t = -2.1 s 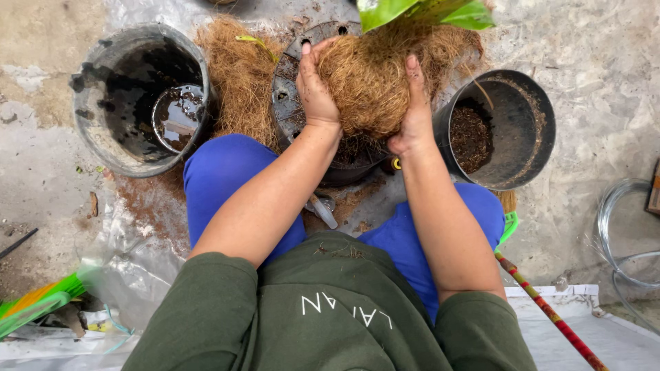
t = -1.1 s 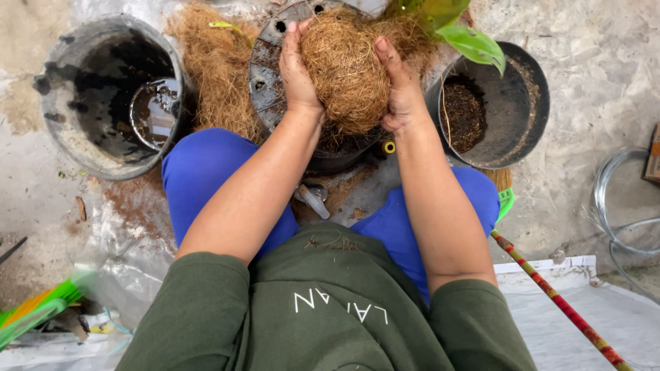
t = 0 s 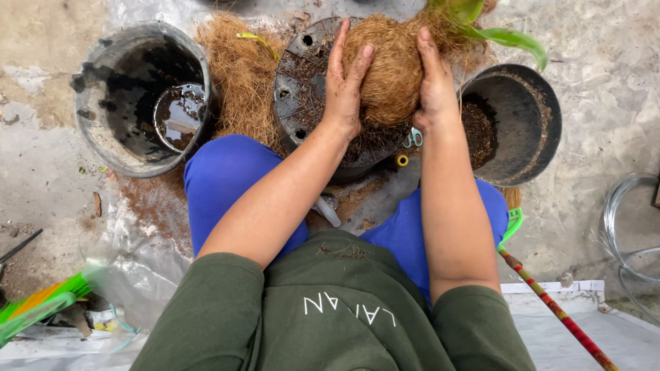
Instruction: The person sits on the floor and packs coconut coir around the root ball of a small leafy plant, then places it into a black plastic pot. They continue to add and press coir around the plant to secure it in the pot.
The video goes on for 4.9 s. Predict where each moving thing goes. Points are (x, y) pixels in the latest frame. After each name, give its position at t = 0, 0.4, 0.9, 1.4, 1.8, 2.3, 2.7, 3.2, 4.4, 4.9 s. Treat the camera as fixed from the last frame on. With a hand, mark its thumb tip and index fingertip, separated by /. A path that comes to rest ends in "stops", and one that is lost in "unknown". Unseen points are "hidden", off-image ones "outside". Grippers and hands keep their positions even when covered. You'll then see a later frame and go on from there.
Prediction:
leafy plant with coir-wrapped root ball: (386, 70) (380, 60) (381, 53) (359, 53) (382, 69) (398, 57) (393, 83) (402, 64) (388, 70) (380, 70)
left hand: (359, 46)/(343, 26) (332, 31)/(365, 29) (328, 29)/(361, 35) (311, 32)/(355, 25) (328, 41)/(365, 38) (333, 17)/(370, 15) (345, 37)/(352, 33) (372, 42)/(366, 13) (343, 42)/(350, 33) (324, 45)/(350, 36)
right hand: (421, 40)/(415, 35) (361, 116)/(439, 29) (357, 114)/(435, 27) (358, 96)/(413, 32) (459, 50)/(425, 25) (471, 42)/(444, 19) (455, 47)/(418, 37) (457, 40)/(425, 24) (451, 42)/(414, 24) (444, 46)/(403, 31)

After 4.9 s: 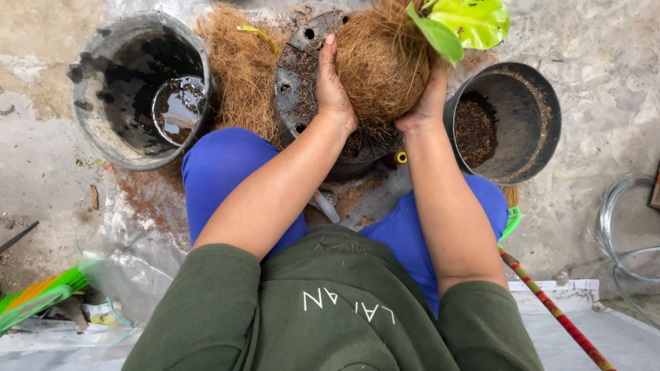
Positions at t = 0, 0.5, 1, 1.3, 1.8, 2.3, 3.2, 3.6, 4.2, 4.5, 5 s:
leafy plant with coir-wrapped root ball: (382, 66) (385, 52) (391, 51) (381, 56) (371, 53) (383, 72) (375, 75) (388, 53) (361, 61) (379, 53) (388, 62)
left hand: (326, 39)/(352, 31) (358, 36)/(337, 22) (351, 26)/(356, 26) (336, 21)/(362, 20) (321, 17)/(357, 18) (322, 39)/(357, 28) (325, 42)/(368, 33) (311, 31)/(350, 10) (282, 55)/(319, 34) (308, 42)/(330, 37) (348, 38)/(344, 23)
right hand: (446, 43)/(405, 27) (397, 64)/(438, 15) (365, 89)/(436, 22) (366, 115)/(435, 17) (360, 89)/(415, 19) (452, 42)/(406, 24) (453, 53)/(414, 30) (460, 53)/(417, 27) (410, 72)/(412, 43) (413, 66)/(430, 33) (450, 43)/(425, 23)

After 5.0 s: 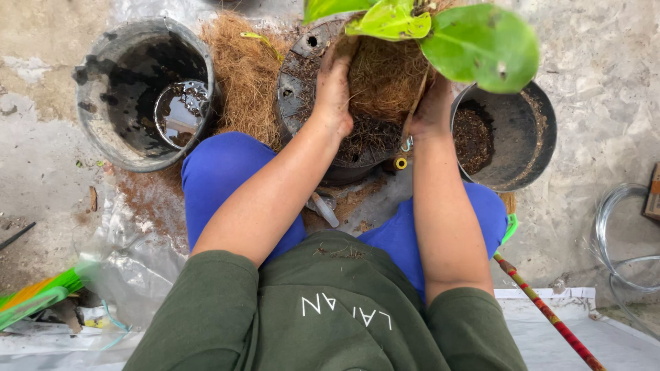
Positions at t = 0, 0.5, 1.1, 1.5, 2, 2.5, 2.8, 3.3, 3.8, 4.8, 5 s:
leafy plant with coir-wrapped root ball: (388, 70) (381, 76) (396, 68) (388, 86) (386, 90) (359, 59) (328, 51) (325, 55) (334, 79) (325, 73) (331, 76)
left hand: (349, 46)/(346, 32) (341, 54)/(346, 50) (361, 41)/(362, 38) (387, 86)/(386, 55) (380, 62)/(378, 59) (336, 23)/(330, 14) (282, 4)/outside (294, 21)/(298, 13) (332, 56)/(309, 35) (311, 43)/(301, 28) (317, 46)/(307, 31)
right hand: (448, 53)/(424, 34) (431, 71)/(430, 54) (449, 50)/(415, 42) (441, 58)/(412, 55) (438, 77)/(429, 53) (455, 56)/(435, 48) (371, 102)/(364, 112) (407, 135)/(394, 142) (457, 132)/(458, 142) (381, 135)/(393, 94) (347, 142)/(355, 120)

